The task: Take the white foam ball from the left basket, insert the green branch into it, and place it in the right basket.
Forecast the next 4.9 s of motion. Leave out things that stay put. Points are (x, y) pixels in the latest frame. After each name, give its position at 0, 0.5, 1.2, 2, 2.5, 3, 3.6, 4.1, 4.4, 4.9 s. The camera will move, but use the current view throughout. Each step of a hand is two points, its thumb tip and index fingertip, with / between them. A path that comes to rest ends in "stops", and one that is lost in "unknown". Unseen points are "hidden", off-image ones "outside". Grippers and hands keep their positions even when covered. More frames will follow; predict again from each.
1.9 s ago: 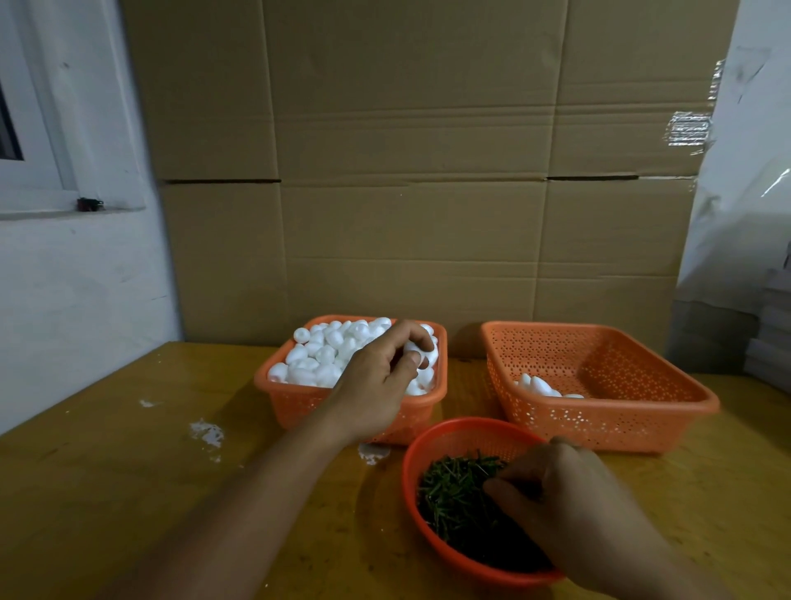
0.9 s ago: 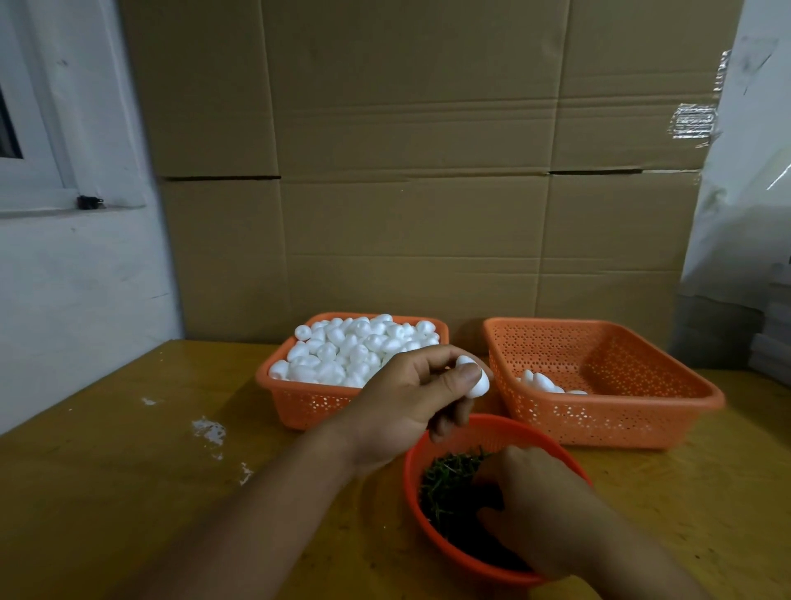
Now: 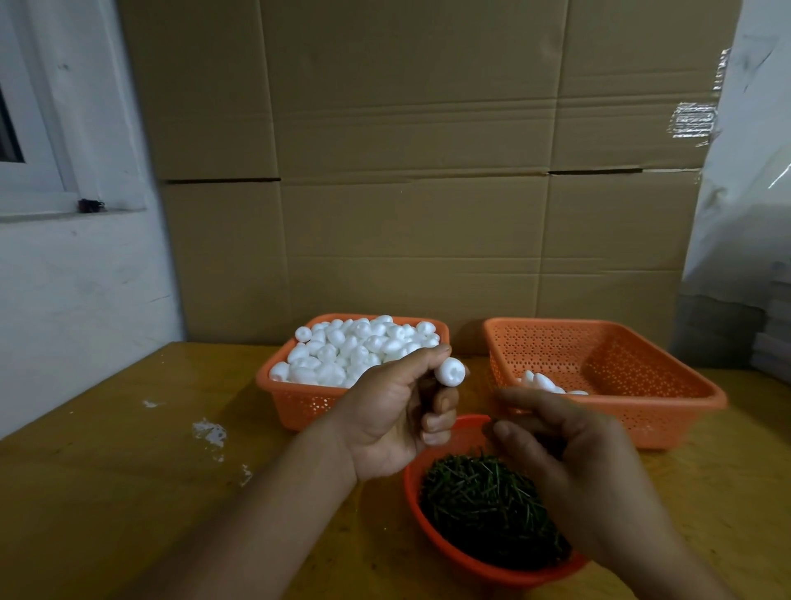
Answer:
white foam ball: (450, 371) (465, 391) (482, 402) (499, 370) (506, 368) (499, 367) (546, 352) (551, 370) hidden hidden
short green branch: hidden (487, 402) (495, 412) hidden hidden hidden (561, 359) hidden hidden hidden
left hand: (458, 355)/(463, 380) (476, 362)/(469, 400) (495, 377)/(485, 408) (523, 375)/(519, 403) (537, 373)/(516, 406) (526, 371)/(517, 416) (549, 449)/(481, 475) (555, 469)/(503, 485) (540, 463)/(500, 471) (427, 379)/(434, 377)
right hand: (494, 436)/(484, 403) (506, 427)/(496, 414) (496, 431)/(490, 423) (508, 414)/(508, 416) (524, 406)/(514, 388) (514, 414)/(495, 411) (551, 355)/(561, 381) (548, 369)/(577, 382) (569, 369)/(566, 391) (520, 435)/(495, 430)

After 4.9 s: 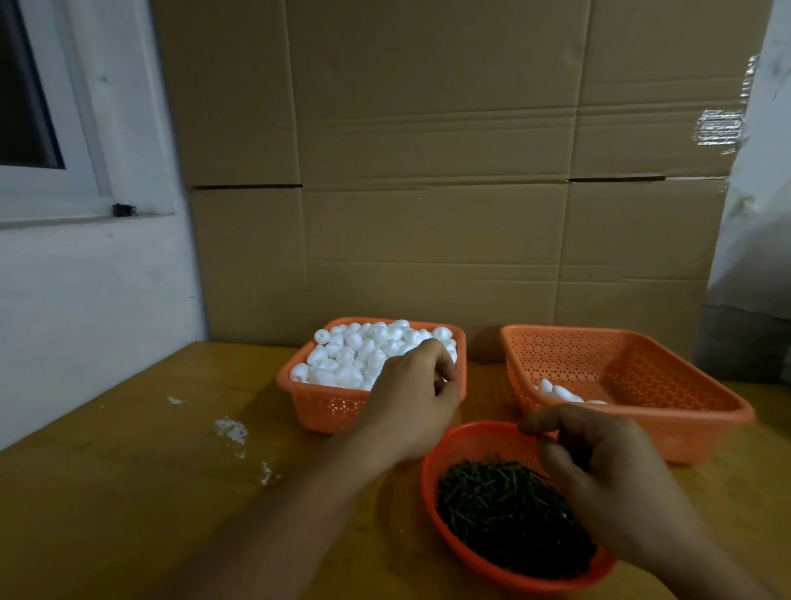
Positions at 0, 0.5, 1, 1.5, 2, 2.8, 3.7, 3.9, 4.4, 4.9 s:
white foam ball: hidden hidden hidden (452, 344) (503, 402) (494, 390) (478, 376) (474, 376) (485, 386) (489, 382)
left hand: (445, 384)/(451, 382) (444, 358)/(433, 364) (426, 365)/(426, 361) (457, 339)/(476, 323) (498, 421)/(523, 390) (494, 382)/(508, 379) (485, 342)/(494, 393) (482, 343)/(489, 395) (495, 350)/(491, 406) (500, 345)/(494, 405)
right hand: (538, 443)/(513, 436) (521, 464)/(497, 448) (519, 463)/(496, 447) (492, 496)/(518, 505) (493, 529)/(504, 523) (499, 521)/(520, 522) (510, 460)/(520, 476) (508, 436)/(526, 457) (535, 419)/(531, 418) (530, 417)/(528, 409)

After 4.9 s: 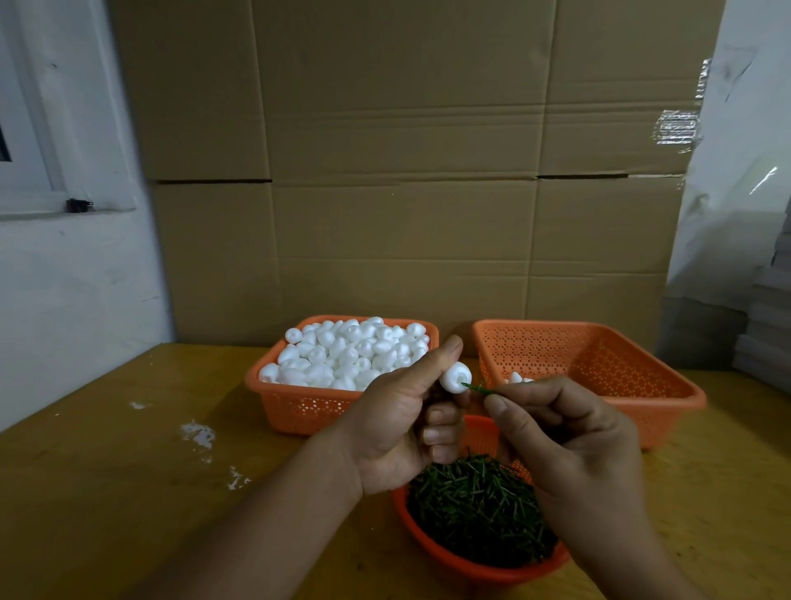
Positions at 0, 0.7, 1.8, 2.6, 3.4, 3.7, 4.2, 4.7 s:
white foam ball: (455, 377) (468, 384) (476, 372) (485, 368) (520, 340) (544, 364) (553, 382) (564, 385)
short green branch: (478, 390) (484, 396) hidden hidden (529, 360) hidden hidden hidden
left hand: (466, 340)/(460, 399) (478, 346)/(465, 399) (504, 367)/(489, 412) (510, 371)/(513, 406) (533, 430)/(507, 401) (567, 476)/(525, 481) (569, 497)/(502, 513) (470, 408)/(479, 401)
right hand: (492, 411)/(490, 402) (488, 413)/(490, 411) (483, 410)/(475, 417) (493, 407)/(482, 398) (526, 362)/(525, 373) (540, 359)/(574, 397) (554, 373)/(572, 382) (516, 400)/(501, 381)

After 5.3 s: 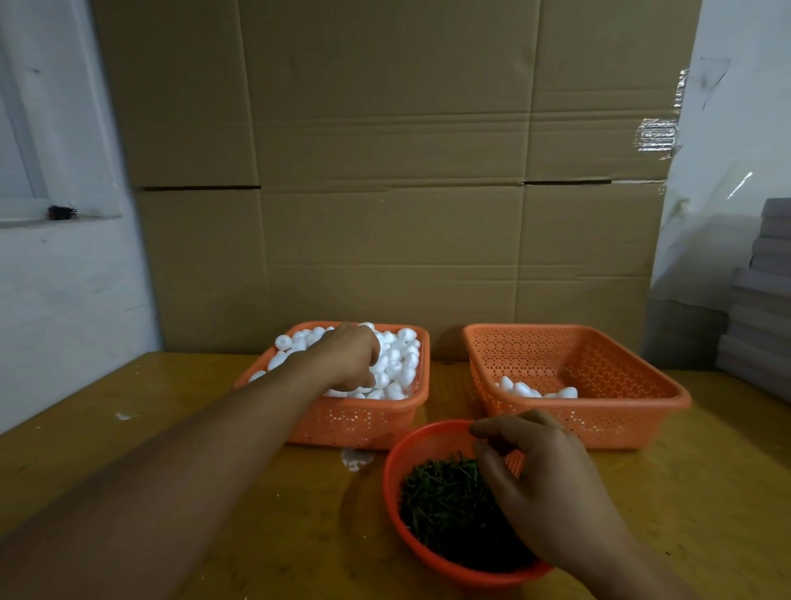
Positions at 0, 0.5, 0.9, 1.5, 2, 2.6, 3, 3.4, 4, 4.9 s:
white foam ball: hidden hidden (379, 343) (450, 402) (467, 423) (456, 395) (436, 378) (442, 386) (447, 397) (454, 400)
short green branch: hidden hidden hidden hidden hidden hidden hidden (505, 416) (465, 407) (467, 409)
left hand: (373, 379)/(365, 369) (378, 378)/(370, 363) (382, 348)/(389, 342) (455, 396)/(465, 394) (484, 439)/(495, 418) (457, 392)/(465, 403) (440, 356)/(446, 400) (450, 358)/(448, 410) (461, 367)/(440, 426) (468, 368)/(448, 421)
right hand: (474, 444)/(462, 423) (477, 445)/(466, 422) (474, 448)/(463, 427) (443, 505)/(458, 483) (452, 500)/(464, 488) (467, 490)/(470, 491) (474, 437)/(497, 473) (521, 393)/(486, 369) (473, 422)/(467, 409) (467, 425)/(465, 419)

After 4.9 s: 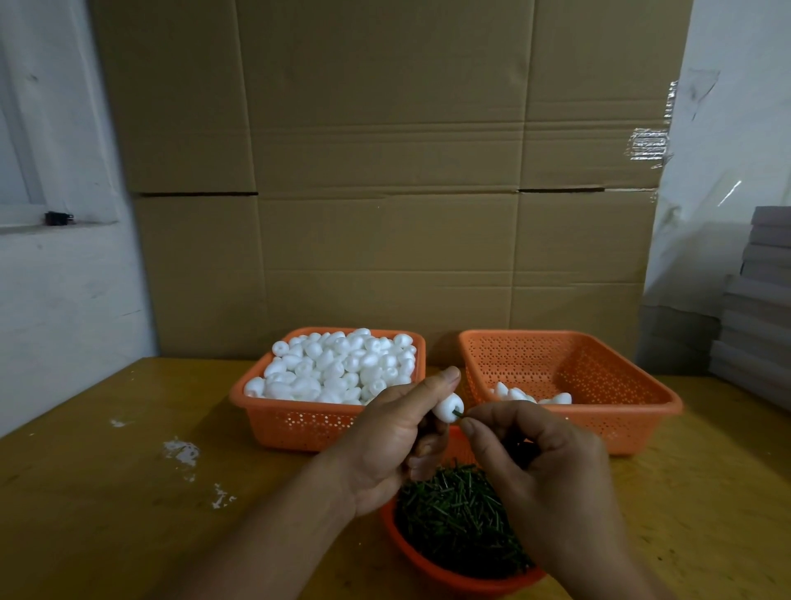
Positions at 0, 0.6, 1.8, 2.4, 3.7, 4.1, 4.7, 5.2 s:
white foam ball: (449, 407) (455, 408) (464, 379) (469, 382) (518, 347) (524, 364) (527, 383) hidden
short green branch: (461, 416) (465, 416) hidden hidden (521, 364) (531, 376) hidden hidden
left hand: (462, 375)/(442, 428) (466, 375)/(453, 422) (491, 382)/(479, 417) (500, 384)/(489, 415) (478, 416)/(455, 444) (484, 423)/(451, 461) (493, 429)/(473, 444) (494, 426)/(452, 464)
right hand: (461, 432)/(459, 427) (463, 430)/(460, 421) (469, 422)/(467, 431) (470, 424)/(463, 432) (522, 368)/(520, 374) (533, 375)/(539, 400) (524, 377)/(546, 399) (533, 375)/(530, 398)

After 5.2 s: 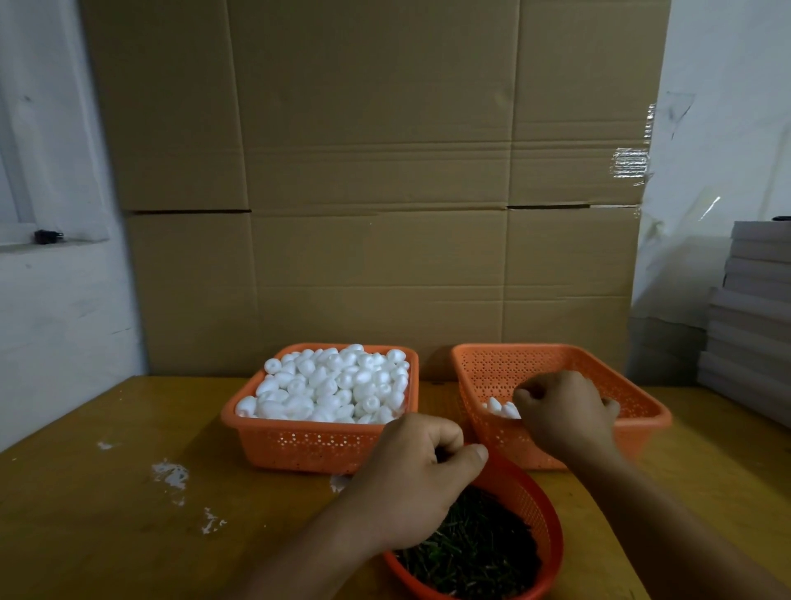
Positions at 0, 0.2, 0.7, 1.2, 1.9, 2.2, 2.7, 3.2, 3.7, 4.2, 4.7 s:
white foam ball: hidden hidden hidden hidden hidden hidden hidden (367, 359) (404, 389) (428, 406) (429, 413)
left hand: (487, 445)/(446, 484) (477, 440)/(452, 464) (370, 392)/(368, 387) (327, 420)/(316, 408) (322, 421)/(326, 419) (325, 422)/(325, 415) (328, 415)/(320, 404) (380, 357)/(383, 364) (406, 367)/(415, 388) (440, 394)/(450, 401) (446, 386)/(417, 422)
right hand: (525, 390)/(522, 414) (512, 400)/(495, 393) (479, 450)/(470, 419) (472, 460)/(461, 428) (471, 459)/(460, 431) (473, 460)/(461, 433) (474, 458)/(463, 432) (470, 460)/(462, 435) (455, 485)/(454, 497) (440, 542)/(454, 535) (455, 546)/(467, 551)

